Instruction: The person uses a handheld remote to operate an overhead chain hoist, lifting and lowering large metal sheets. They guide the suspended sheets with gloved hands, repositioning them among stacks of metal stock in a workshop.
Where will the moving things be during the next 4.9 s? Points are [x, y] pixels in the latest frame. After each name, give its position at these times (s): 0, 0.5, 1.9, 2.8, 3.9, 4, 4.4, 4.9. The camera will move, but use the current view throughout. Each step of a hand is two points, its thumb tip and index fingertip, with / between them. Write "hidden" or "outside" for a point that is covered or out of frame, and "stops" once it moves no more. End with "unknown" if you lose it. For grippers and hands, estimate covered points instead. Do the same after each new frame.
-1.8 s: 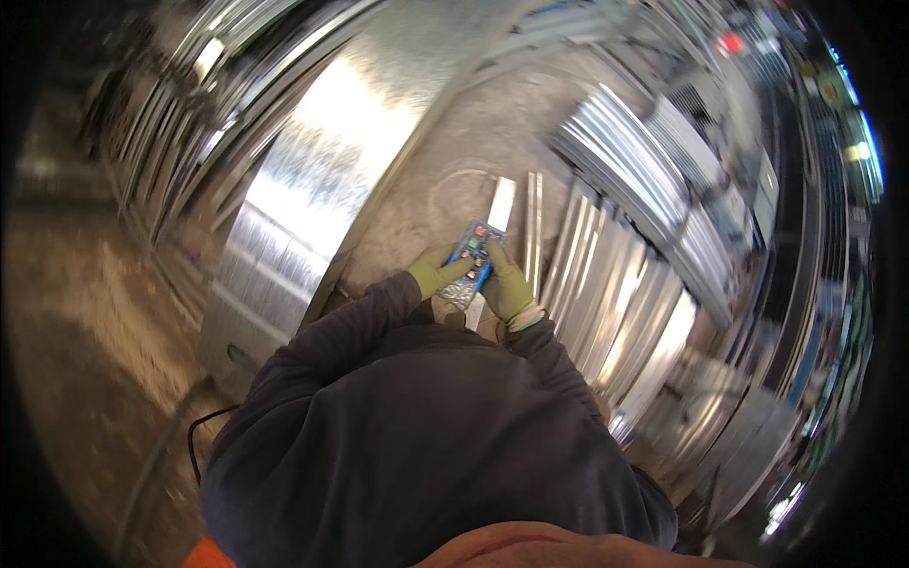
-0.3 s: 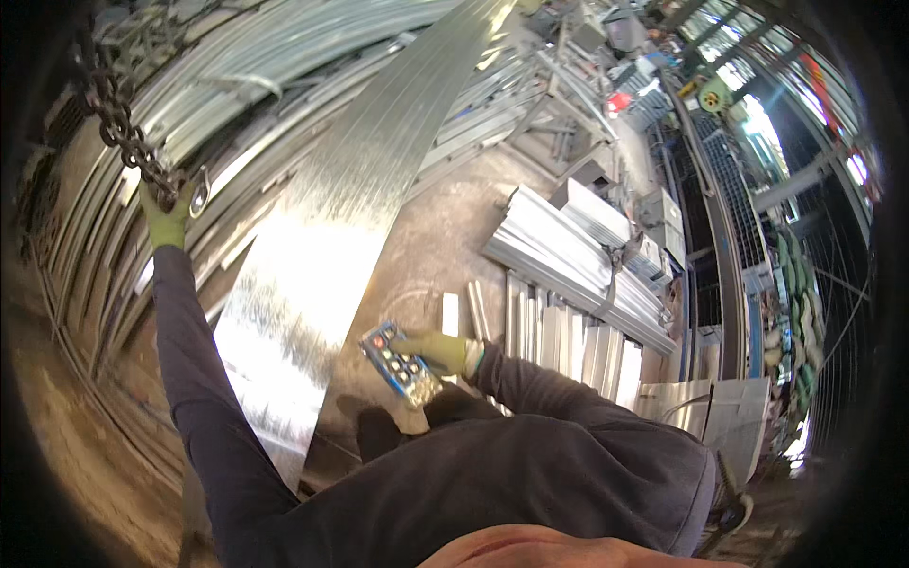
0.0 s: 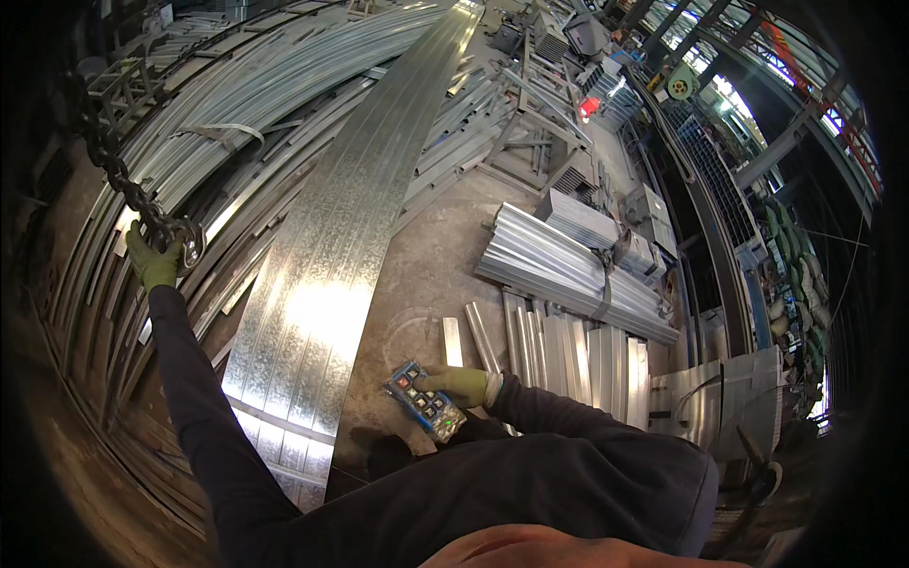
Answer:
blue hoist remote control: [425, 402] [422, 404] [365, 386] [363, 410] [348, 434] [348, 435] [348, 461] [313, 435]
hoist chain with hooks: [170, 234] [186, 259] [187, 351] [183, 383] [210, 455] [210, 458] [215, 522] outside
left hand: [180, 235]/[136, 221] [185, 254]/[160, 236] [179, 349]/[155, 337] [191, 390]/[154, 384] [199, 461]/[168, 455] [199, 466]/[168, 459] [206, 536]/[185, 531] outside
right hand: [416, 381]/[402, 384] [412, 385]/[401, 387] [360, 392]/[346, 365] [372, 408]/[346, 388] [349, 426]/[328, 408] [346, 426]/[328, 411] [328, 444]/[322, 442] [295, 431]/[295, 417]

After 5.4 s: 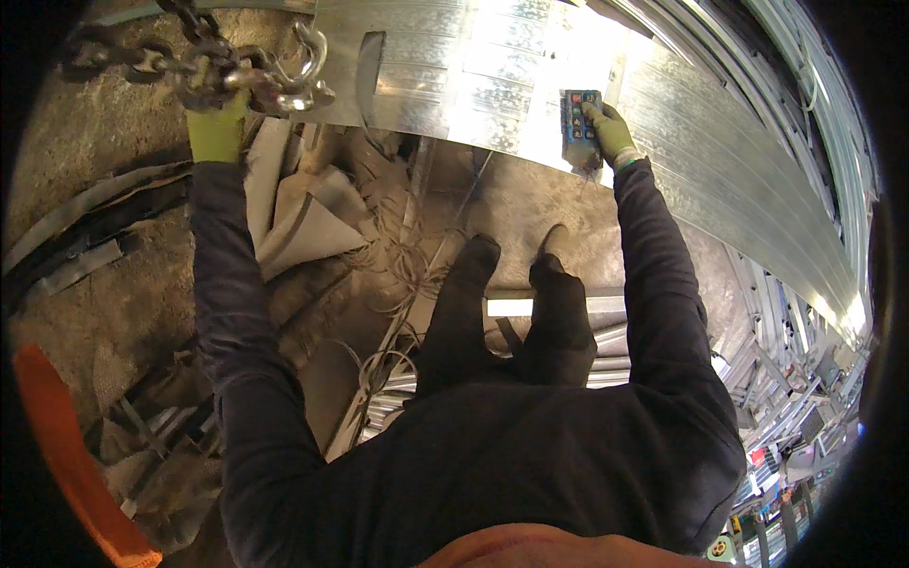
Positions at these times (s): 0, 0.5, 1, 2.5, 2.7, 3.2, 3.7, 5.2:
blue hoist remote control: [581, 129] [585, 124] [585, 129] [585, 129] [580, 123] [595, 225] [601, 333] [606, 364]
hoist chain with hooks: [281, 78] [306, 121] [338, 127] [403, 85] [408, 78] [372, 66] [386, 73] [404, 67]
dark lifting sling: [369, 85] [369, 85] [383, 120] [411, 119] stops
left hand: [243, 90]/[228, 69] [289, 132]/[276, 107] [319, 139]/[304, 97] [386, 86]/[366, 55] [383, 78]/[361, 50] [351, 51]/[332, 33] [365, 53]/[357, 32] [405, 49]/[400, 31]
right hand: [586, 102]/[586, 105] [582, 97]/[593, 96] [374, 161]/[381, 135] [499, 128]/[508, 117] [571, 102]/[611, 90] [611, 204]/[595, 178] [644, 326]/[624, 303] [641, 357]/[621, 334]

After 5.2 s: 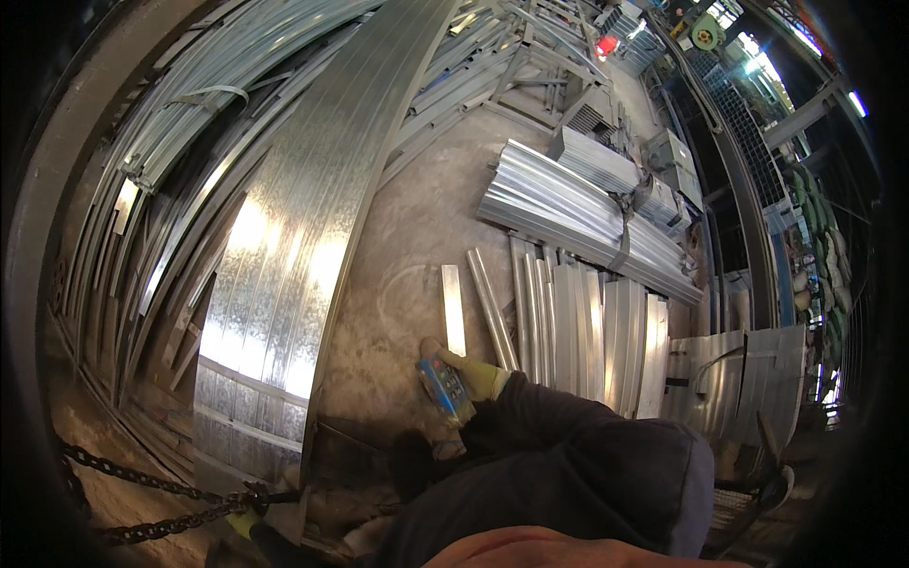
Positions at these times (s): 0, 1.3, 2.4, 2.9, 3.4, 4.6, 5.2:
blue hoist remote control: [446, 390] [484, 143] [454, 19] [459, 8] [474, 13] outside outside
short galvanized metal bar: hidden [558, 42] [558, 42] [544, 54] [558, 61] [545, 44] [545, 44]
left hand: [243, 498]/[231, 496] [301, 255]/[295, 261] [447, 18]/[448, 28] [453, 7]/[452, 18] [471, 11]/[469, 23] outside outside
right hand: [442, 350]/[423, 371] [492, 121]/[474, 129] [546, 48]/[560, 44] [553, 59]/[558, 62] [556, 52]/[560, 63] [527, 2]/[525, 9] outside

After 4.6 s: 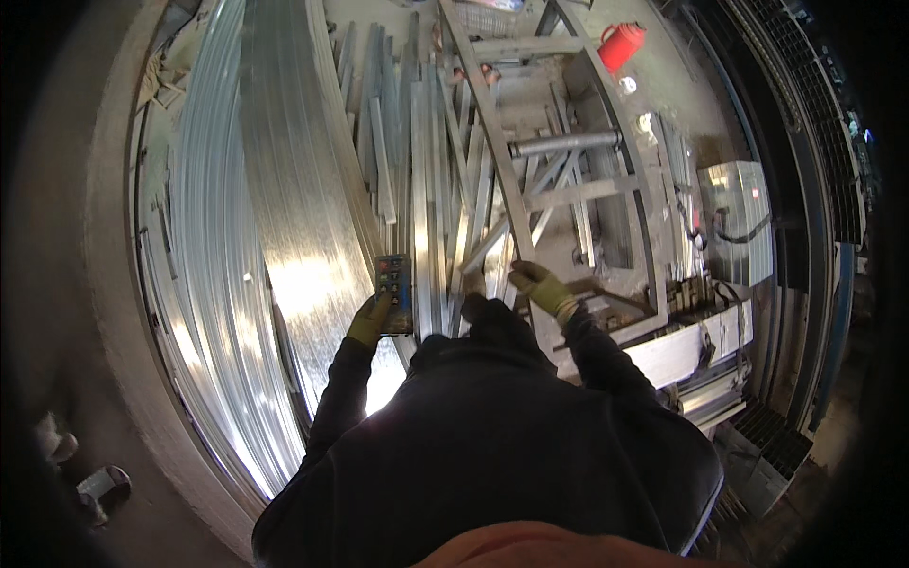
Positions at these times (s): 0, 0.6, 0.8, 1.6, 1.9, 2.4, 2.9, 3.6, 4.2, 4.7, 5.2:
blue hoist remote control: [393, 294] [401, 95] [385, 45] outside outside outside outside outside outside stops
left hand: [386, 291]/[397, 290] [381, 111]/[384, 102] [316, 89]/[317, 93] [309, 70]/[297, 86] [287, 59]/[279, 78] outside outside outside outside outside outside
right hand: [512, 276]/[512, 267] [418, 72]/[397, 84] [399, 26]/[381, 40] outside outside outside outside outside outside stops

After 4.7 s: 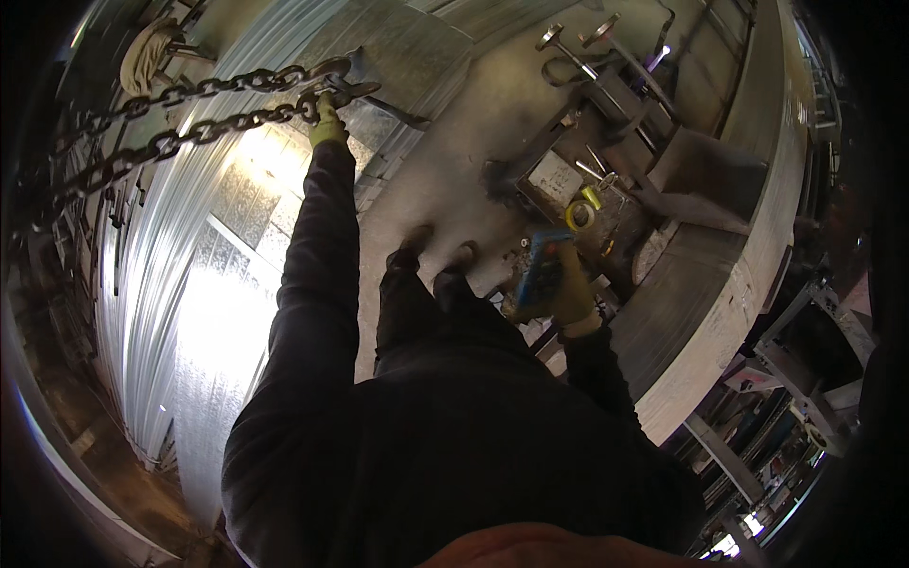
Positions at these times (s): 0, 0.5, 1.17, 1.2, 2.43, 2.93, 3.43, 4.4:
blue hoist remote control: [538, 275] [514, 295] [451, 323] [450, 323] [463, 285] [461, 304] [461, 300] [462, 293]
hoist chain with hooks: [330, 88] [167, 7] stops
left hand: [324, 93]/[330, 105] [328, 147]/[317, 141] unknown
right hand: [560, 240]/[539, 242] [533, 261]/[513, 261] [458, 292]/[436, 293] [456, 291]/[434, 295] [456, 248]/[440, 257] [458, 268]/[442, 278] unknown

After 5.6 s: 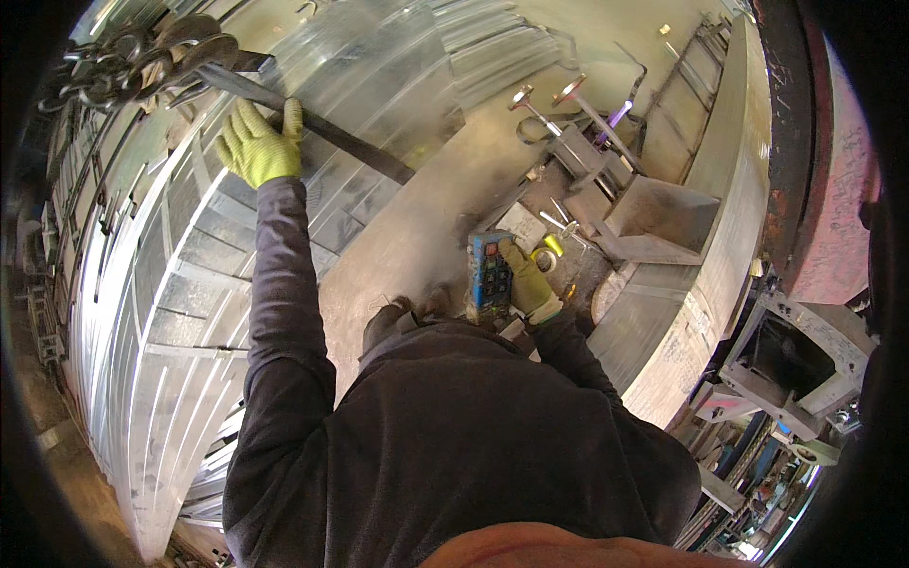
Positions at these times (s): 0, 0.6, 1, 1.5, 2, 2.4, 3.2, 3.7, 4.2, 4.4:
blue hoist remote control: [490, 277] [490, 214] [493, 148] [497, 71] [490, 20] outside outside outside [234, 31] [217, 63]
bundle of galvanized square tubes: [227, 263] [231, 240] [268, 186] [246, 201] [226, 211] [206, 194] [223, 160] stops
dark lifting sling: [320, 125] [313, 101] [296, 108] [272, 163] [257, 215] [255, 244] [193, 71] stops
left hand: [298, 103]/[241, 97] [289, 85]/[229, 83] [266, 85]/[215, 84] [226, 102]/[199, 129] [196, 157]/[176, 182] [205, 180]/[180, 218] outside outside [226, 35]/[228, 41] [210, 68]/[213, 72]
right hand: [505, 241]/[485, 246] [505, 178]/[482, 185] [509, 119]/[489, 127] [504, 46]/[485, 58] outside/[476, 13] outside outside outside [176, 7]/[177, 18] [159, 37]/[161, 47]

